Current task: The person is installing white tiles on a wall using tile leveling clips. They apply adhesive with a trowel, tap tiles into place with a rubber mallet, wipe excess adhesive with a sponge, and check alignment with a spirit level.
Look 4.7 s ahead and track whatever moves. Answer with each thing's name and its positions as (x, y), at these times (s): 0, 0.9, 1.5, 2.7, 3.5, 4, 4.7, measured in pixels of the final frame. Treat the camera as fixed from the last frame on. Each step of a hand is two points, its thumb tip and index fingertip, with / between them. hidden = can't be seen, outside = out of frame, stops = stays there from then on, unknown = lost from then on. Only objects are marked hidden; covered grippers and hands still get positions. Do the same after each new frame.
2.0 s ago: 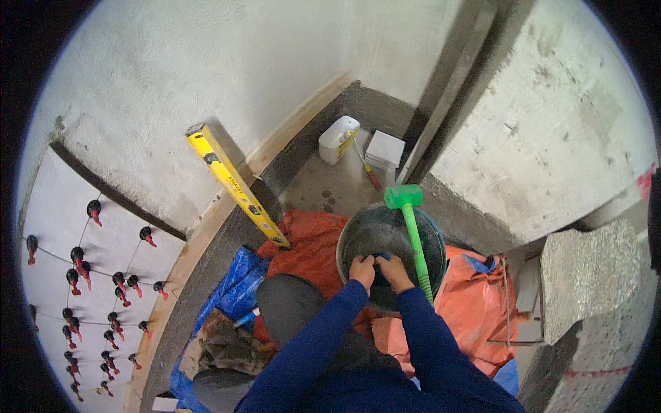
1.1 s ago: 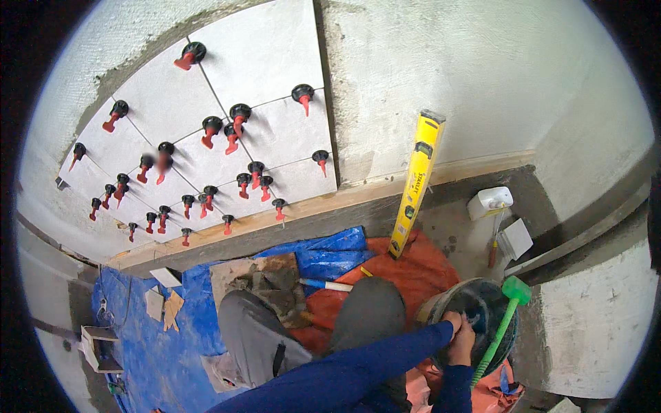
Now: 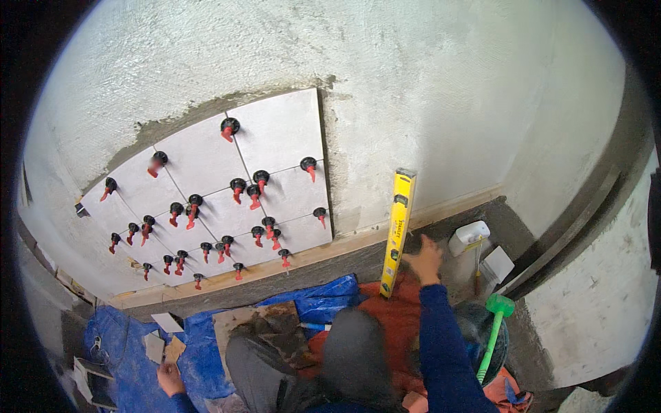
yellow spirit level: (398, 236) (327, 80) (160, 111) (178, 116) (179, 116) (177, 118) (182, 116)
left hand: (175, 367)/(171, 367) (216, 335)/(212, 323) (238, 334)/(244, 326) (229, 341)/(236, 331) (227, 343)/(234, 333) (230, 341)/(237, 332) (232, 340)/(239, 332)
right hand: (408, 258)/(425, 240) (354, 110)/(352, 95) (148, 109)/(138, 106) (156, 122)/(144, 117) (178, 129)/(153, 111) (189, 131)/(192, 125) (187, 128)/(189, 123)

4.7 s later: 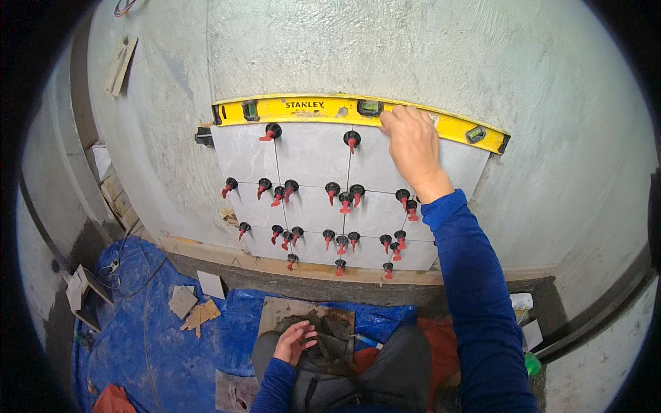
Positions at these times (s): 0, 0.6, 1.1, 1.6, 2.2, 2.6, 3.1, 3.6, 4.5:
yellow spirit level: (367, 110) (367, 110) (365, 111) (366, 111) (369, 108) (534, 177) (502, 284) (491, 295) (491, 295)
left hand: (299, 328)/(306, 322) (300, 328)/(306, 323) (299, 328)/(306, 322) (299, 328)/(305, 322) (298, 325)/(305, 320) (290, 329)/(298, 323) (295, 330)/(303, 325) (291, 319)/(299, 317) (367, 351)/(368, 339)
right hand: (383, 126)/(387, 124) (385, 128)/(388, 113) (388, 129)/(389, 100) (389, 128)/(391, 101) (395, 125)/(396, 96) (524, 209)/(548, 191) (470, 309)/(481, 306) (460, 310)/(472, 305) (355, 330)/(348, 328)

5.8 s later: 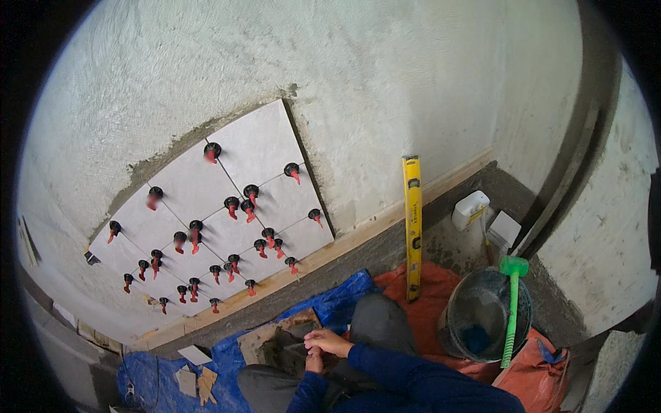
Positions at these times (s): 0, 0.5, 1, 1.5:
left hand: (314, 344)/(321, 347) (321, 346)/(325, 345) (333, 339)/(334, 331) (332, 331)/(340, 333)
right hand: (305, 342)/(303, 339) (307, 341)/(305, 339) (315, 337)/(315, 334) (316, 335)/(316, 333)

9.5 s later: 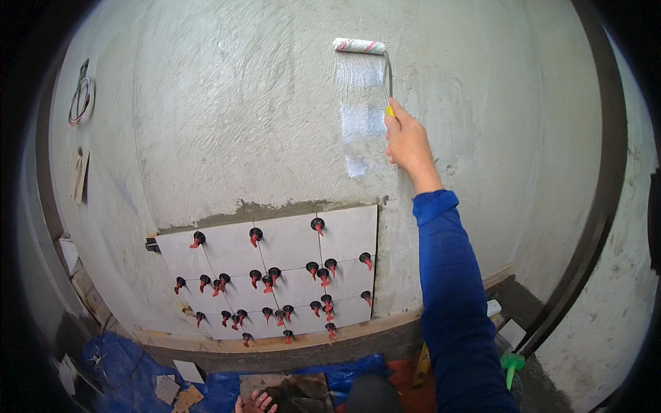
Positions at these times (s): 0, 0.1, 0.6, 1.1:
small paint roller: (387, 88) (390, 98) (387, 229) (409, 134)
right hand: (390, 125)/(392, 106) (393, 136)/(394, 116) (387, 266)/(393, 244) (408, 179)/(413, 161)

